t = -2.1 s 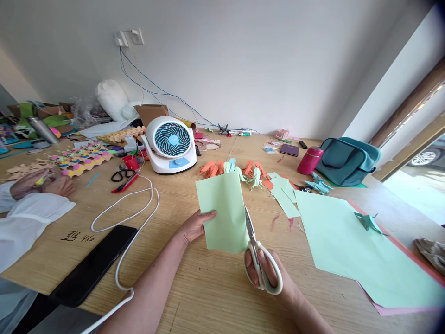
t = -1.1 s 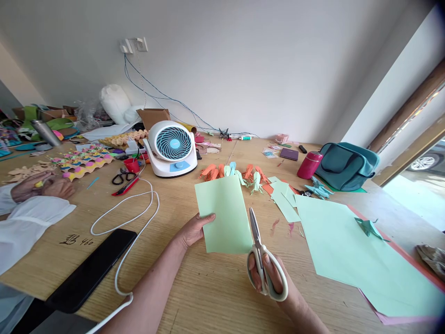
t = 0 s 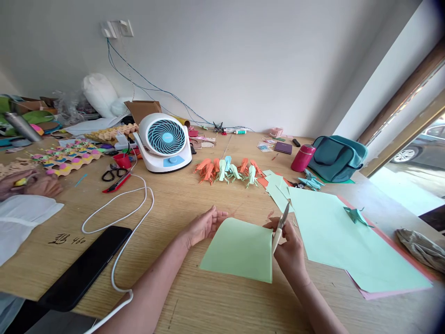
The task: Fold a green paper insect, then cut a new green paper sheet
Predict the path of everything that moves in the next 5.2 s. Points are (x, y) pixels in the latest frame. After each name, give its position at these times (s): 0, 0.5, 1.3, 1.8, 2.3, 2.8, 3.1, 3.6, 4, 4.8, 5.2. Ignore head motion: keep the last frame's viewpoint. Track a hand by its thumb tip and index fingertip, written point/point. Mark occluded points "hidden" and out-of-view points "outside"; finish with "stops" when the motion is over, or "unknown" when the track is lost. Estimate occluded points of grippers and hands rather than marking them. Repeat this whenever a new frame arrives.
white-handled scissors: (280, 229) (282, 224) (275, 224) (270, 225) (273, 224) (272, 223) (274, 222) (278, 223) (272, 233) (290, 226) (296, 225)
light green paper sheet: (240, 250) (251, 233) (238, 223) (236, 222) (234, 213) (234, 214) (235, 222) (239, 218) (240, 244) (243, 256) (242, 254)
left hand: (221, 210)/(230, 215) (239, 240)/(246, 224) (232, 225)/(235, 221) (227, 218)/(229, 217) (220, 208)/(228, 211) (222, 213)/(230, 216) (222, 212)/(232, 215) (216, 208)/(232, 212) (247, 221)/(258, 217) (264, 228)/(261, 232) (263, 228)/(258, 233)
right hand: (268, 234)/(269, 224) (265, 230)/(267, 227) (260, 229)/(263, 229) (255, 234)/(258, 231) (258, 231)/(261, 230) (256, 233)/(261, 231) (259, 230)/(263, 231) (262, 229)/(265, 229) (263, 249)/(266, 245) (273, 234)/(277, 229) (276, 230)/(281, 227)

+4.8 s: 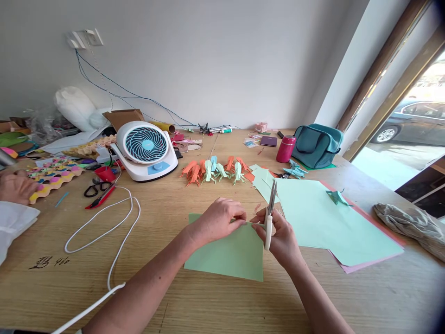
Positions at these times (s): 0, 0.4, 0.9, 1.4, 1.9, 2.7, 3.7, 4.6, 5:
white-handled scissors: (269, 216) (275, 214) (268, 215) (261, 218) (266, 213) (257, 219) (279, 207) (236, 241) (236, 241)
light green paper sheet: (227, 250) (226, 249) (222, 254) (222, 258) (217, 255) (228, 256) (246, 208) (203, 198) (205, 199)
left hand: (245, 222)/(243, 225) (244, 221)/(240, 226) (240, 224)/(237, 229) (242, 226)/(240, 231) (227, 222)/(224, 228) (238, 216)/(239, 217) (242, 212)/(249, 210) (202, 199)/(207, 191) (204, 199)/(209, 192)
right hand: (254, 225)/(258, 220) (257, 222)/(262, 217) (253, 224)/(257, 218) (254, 228)/(255, 223) (256, 226)/(259, 220) (251, 235)/(255, 230) (264, 212)/(268, 213) (245, 240)/(229, 267) (244, 240)/(228, 265)

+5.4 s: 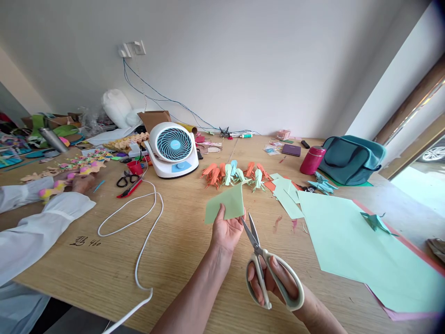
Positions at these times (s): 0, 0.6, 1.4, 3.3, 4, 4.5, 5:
light green paper sheet: (226, 203) (228, 204) (234, 209) (234, 211) (234, 212) (235, 215) (234, 217)
left hand: (225, 204)/(230, 197) (228, 205)/(232, 199) (244, 214)/(249, 216) (251, 221)/(248, 225) (251, 224)/(249, 229) (252, 227)/(254, 234) (252, 231)/(255, 241)
right hand: (269, 256)/(248, 279) (271, 252)/(250, 273) (268, 242)/(248, 261) (272, 249)/(252, 267) (273, 244)/(254, 264) (271, 244)/(254, 263) (269, 244)/(255, 264)

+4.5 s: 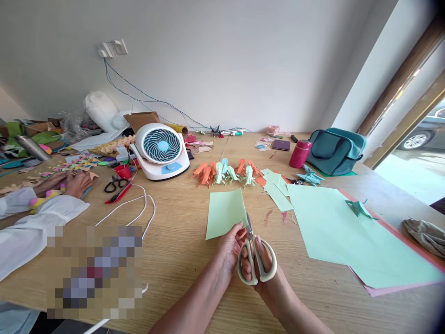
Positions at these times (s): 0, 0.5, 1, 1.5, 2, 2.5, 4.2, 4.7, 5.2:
white-handled scissors: (252, 243) (252, 244) (252, 243) (251, 242) (249, 246) (247, 249) (249, 259) stops
light green paper sheet: (225, 212) (225, 214) (224, 216) (225, 216) (227, 216) (220, 218) (206, 210) (208, 212) (199, 212)
left hand: (243, 222)/(244, 230) (243, 226)/(246, 236) (241, 229)/(249, 238) unknown
right hand: (259, 237)/(243, 257) (257, 237)/(244, 258) (255, 237)/(244, 257) (257, 237)/(245, 257) (252, 240)/(242, 262) (250, 244)/(242, 272) (255, 264)/(236, 283) (255, 273)/(243, 299) (252, 269)/(248, 295)

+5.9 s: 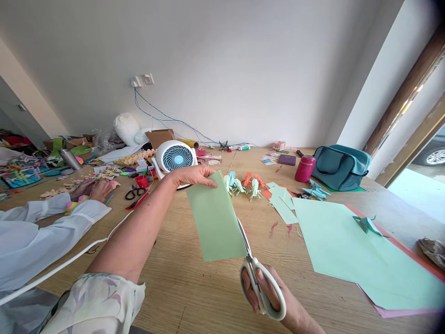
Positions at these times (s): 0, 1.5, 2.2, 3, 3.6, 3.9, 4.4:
white-handled scissors: (252, 264) (255, 263) (256, 261) (256, 261) (266, 245) (275, 235) (277, 240)
light green paper sheet: (216, 219) (221, 227) (220, 226) (221, 227) (212, 223) (213, 224) (226, 232)
left hand: (218, 187)/(217, 188) (222, 193)/(222, 193) (223, 192)/(223, 193) (220, 193)/(221, 194) (216, 192)/(217, 193) (215, 196)/(214, 196) (226, 204)/(225, 205)
right hand: (255, 270)/(251, 296) (256, 269)/(242, 290) (254, 267)/(242, 285) (253, 264)/(244, 285) (264, 248)/(257, 261) (274, 243)/(280, 248) (280, 245)/(285, 244)

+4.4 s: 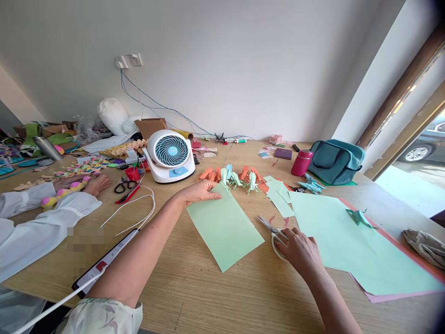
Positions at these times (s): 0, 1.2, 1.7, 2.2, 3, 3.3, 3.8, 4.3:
white-handled scissors: (275, 233) (282, 222) (280, 222) (275, 224) (298, 219) (322, 218) (296, 217) (307, 218)
light green paper sheet: (225, 226) (238, 226) (242, 224) (240, 222) (218, 195) (220, 196) (233, 205) (244, 223)
light green paper sheet: hidden hidden hidden hidden (261, 231) (281, 226) (282, 221) (282, 221)
left hand: (225, 199)/(223, 199) (228, 201)/(227, 198) (228, 197)/(227, 196) (220, 196)/(216, 199) (192, 180)/(190, 184) (195, 180)/(193, 184) (209, 182)/(208, 186) (240, 203)/(240, 207)
right hand: (278, 238)/(281, 237) (267, 230)/(274, 231) (266, 229)/(268, 224) (263, 234)/(269, 234) (289, 227)/(294, 231) (313, 228)/(317, 230) (278, 220)/(283, 220) (288, 220)/(290, 220)

